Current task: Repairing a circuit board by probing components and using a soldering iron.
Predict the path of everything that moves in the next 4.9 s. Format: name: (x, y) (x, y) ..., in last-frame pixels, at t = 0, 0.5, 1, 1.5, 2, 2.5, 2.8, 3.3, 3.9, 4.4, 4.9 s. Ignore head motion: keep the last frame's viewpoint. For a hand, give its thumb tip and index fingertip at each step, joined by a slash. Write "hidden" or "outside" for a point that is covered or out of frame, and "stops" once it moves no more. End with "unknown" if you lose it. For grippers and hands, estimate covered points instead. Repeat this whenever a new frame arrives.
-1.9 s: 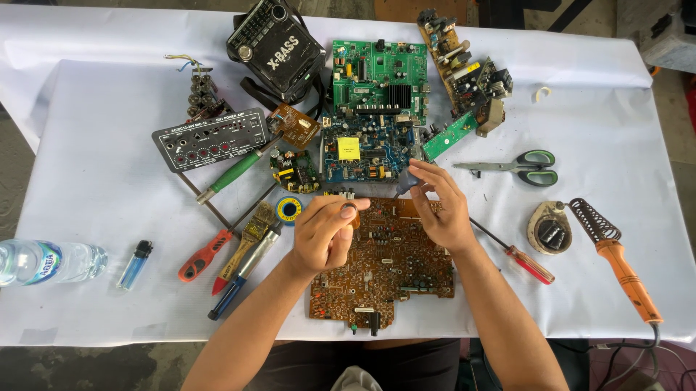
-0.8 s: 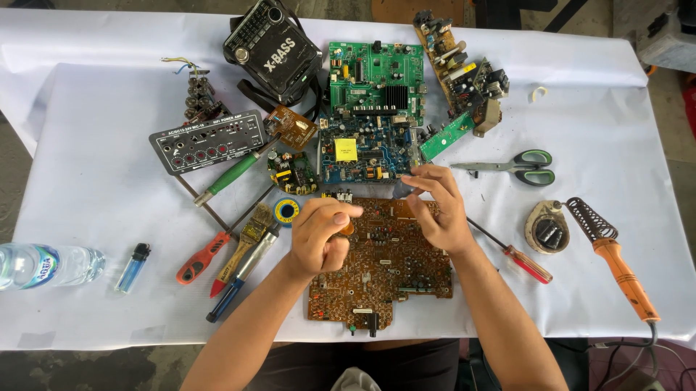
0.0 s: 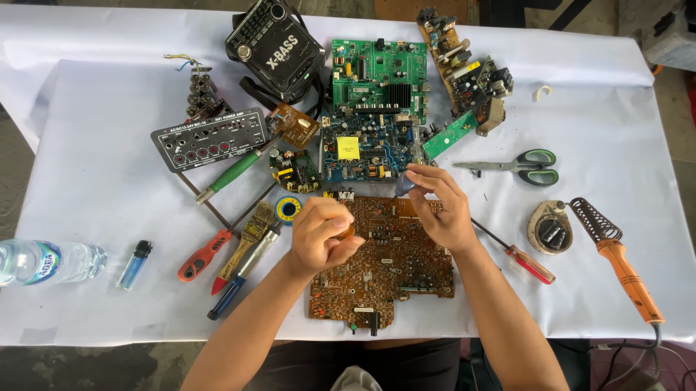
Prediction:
left hand: (358, 240)/(352, 222) (346, 228)/(360, 217) (364, 232)/(359, 215) (364, 231)/(359, 222) (363, 231)/(356, 216) (358, 230)/(352, 216) (355, 228)/(355, 217) (362, 232)/(352, 216) (363, 232)/(356, 219) (361, 233)/(349, 219) (363, 239)/(363, 224)
right hand: (414, 191)/(406, 175) (412, 193)/(408, 174) (407, 193)/(409, 176) (404, 196)/(413, 175) (398, 198)/(405, 174) (407, 195)/(402, 173) (407, 193)/(405, 177) (407, 196)/(407, 171) (403, 195)/(404, 171) stops

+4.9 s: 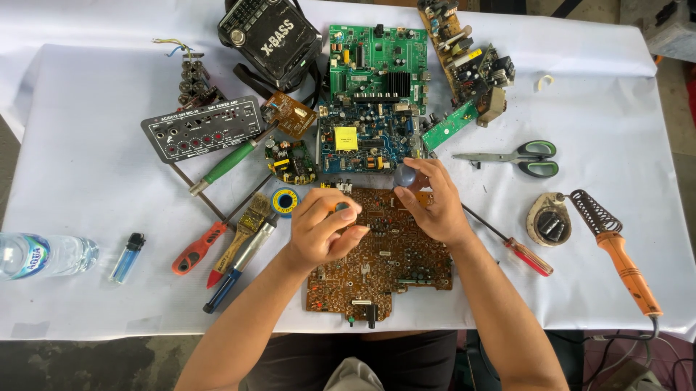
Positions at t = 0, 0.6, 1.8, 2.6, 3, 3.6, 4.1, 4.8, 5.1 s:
orange-handled tester screwdriver: (346, 213) (349, 217) (347, 214) (338, 207) (348, 218) (350, 211) (348, 213) (342, 227) (340, 216)
blue-gray-handled screwdriver: (405, 176) (405, 177) (415, 204) (425, 210) (419, 217) (418, 216) (426, 214) (418, 214) (423, 218)
left hand: (363, 228)/(364, 213) (358, 221)/(358, 209) (350, 221)/(354, 204) (350, 211)/(334, 195) (351, 223)/(358, 207) (340, 215)/(360, 201) (337, 222)/(353, 205) (351, 226)/(350, 212) (340, 219)/(347, 204)
right hand: (401, 188)/(408, 160) (400, 188)/(405, 160) (418, 213)/(405, 193) (408, 222)/(405, 218) (417, 219)/(396, 223) (419, 218)/(398, 225) (416, 221)/(412, 224) (429, 214)/(401, 217) (421, 221)/(403, 213)

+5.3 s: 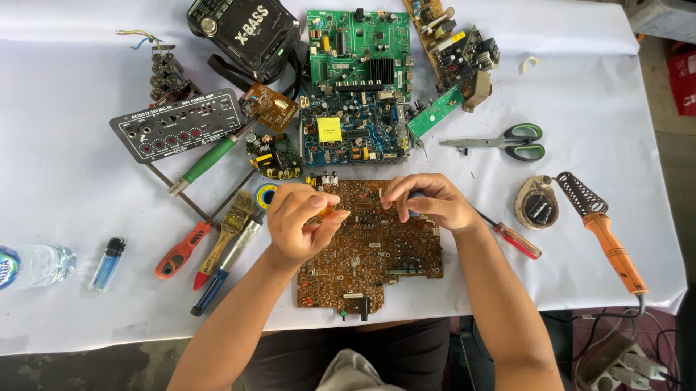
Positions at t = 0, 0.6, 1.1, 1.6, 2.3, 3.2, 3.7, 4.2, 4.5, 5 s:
left hand: (339, 211)/(330, 198) (334, 221)/(326, 200) (344, 225)/(330, 199) (327, 217)/(337, 201) (342, 229)/(336, 208) (343, 223)/(334, 208) (334, 216)/(343, 204) (341, 216)/(343, 201) (335, 212)/(341, 200) (344, 220)/(340, 200)
right hand: (410, 207)/(390, 202) (408, 210)/(389, 196) (418, 193)/(384, 187) (406, 214)/(389, 197) (407, 208)/(394, 197) (401, 205)/(390, 207) (400, 204)/(384, 203) (405, 190)/(389, 202) (416, 199)/(389, 195) (396, 211)/(400, 216)

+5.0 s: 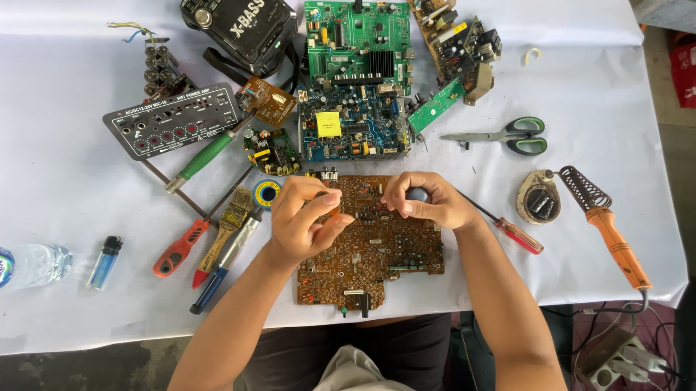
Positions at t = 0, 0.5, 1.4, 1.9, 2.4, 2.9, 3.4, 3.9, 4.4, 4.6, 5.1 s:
orange-handled tester screwdriver: (328, 204) (332, 211) (325, 216) (327, 217) (326, 217) (334, 219) (339, 217) (336, 223) (333, 220) (331, 222) (333, 225)
left hand: (345, 216)/(341, 196) (346, 214)/(335, 193) (341, 219)/(329, 198) (334, 221)/(333, 202) (330, 220)/(325, 205) (340, 226)/(341, 210) (344, 226)/(350, 207) (335, 233)/(343, 214) (325, 229)/(340, 207) (344, 232)/(335, 211) (348, 232)/(342, 212)
right hand: (397, 206)/(401, 211) (398, 208)/(399, 209) (416, 194)/(411, 214) (424, 204)/(397, 215) (424, 205)/(399, 216) (423, 204)/(399, 216) (414, 207)/(408, 209) (413, 213)/(399, 207) (422, 201)/(389, 193) (411, 217)/(398, 201) (406, 222)/(394, 207)

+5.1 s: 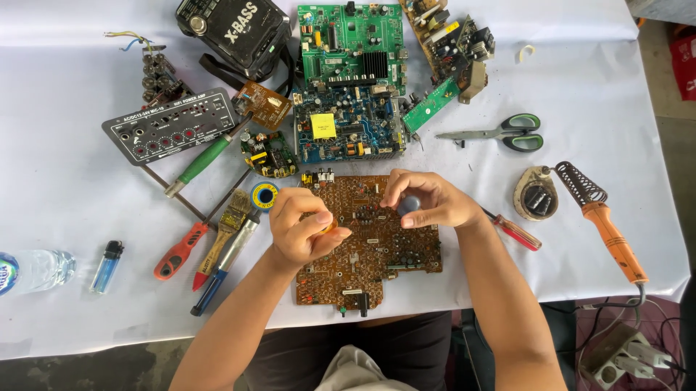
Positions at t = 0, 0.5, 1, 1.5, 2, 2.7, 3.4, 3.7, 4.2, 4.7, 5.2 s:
left hand: (340, 232)/(333, 213) (336, 224)/(342, 210) (336, 214)/(345, 203) (331, 212)/(341, 201) (339, 212)/(337, 199) (333, 217)/(343, 204) (337, 222)/(348, 214) (346, 230)/(346, 214) (347, 225)/(345, 214) (348, 225)/(343, 208) (336, 217)/(344, 206)
right hand: (399, 221)/(387, 206) (412, 206)/(388, 213) (408, 197)/(397, 215) (405, 220)/(410, 211) (411, 201)/(392, 211) (415, 196)/(390, 213) (399, 210)/(401, 210) (418, 204)/(393, 217) (409, 226)/(407, 220) (410, 208)/(394, 211) (406, 215)/(392, 210)

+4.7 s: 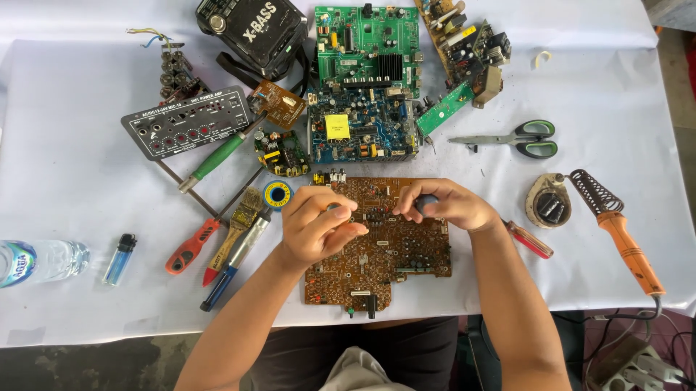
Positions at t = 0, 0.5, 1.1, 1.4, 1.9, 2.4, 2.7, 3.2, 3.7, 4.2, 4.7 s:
orange-handled tester screwdriver: (339, 213) (343, 216) (336, 215) (319, 215) (331, 212) (307, 204) (314, 204) (324, 204) (306, 201) (314, 215) (311, 208)
blue-gray-handled screwdriver: (425, 204) (430, 202) (415, 213) (435, 166) (436, 164) (406, 179) (387, 189) (377, 195) (387, 191) (399, 185) (394, 196)
left hand: (359, 225)/(355, 209) (348, 218)/(357, 207) (359, 218)/(348, 212) (337, 219)/(325, 218) (348, 217)/(340, 214) (324, 210)/(317, 200) (337, 210)/(324, 200) (342, 210)/(316, 175) (319, 203)/(323, 188) (333, 213)/(330, 208) (329, 208)/(327, 202)
right hand: (421, 210)/(404, 213) (416, 218)/(402, 212) (412, 231)/(401, 213) (442, 163)/(439, 152) (439, 158)/(436, 149) (413, 180)/(402, 173) (387, 198)/(379, 175) (376, 204)/(373, 180) (378, 196)/(376, 178) (386, 190)/(393, 176) (378, 196)/(384, 182)

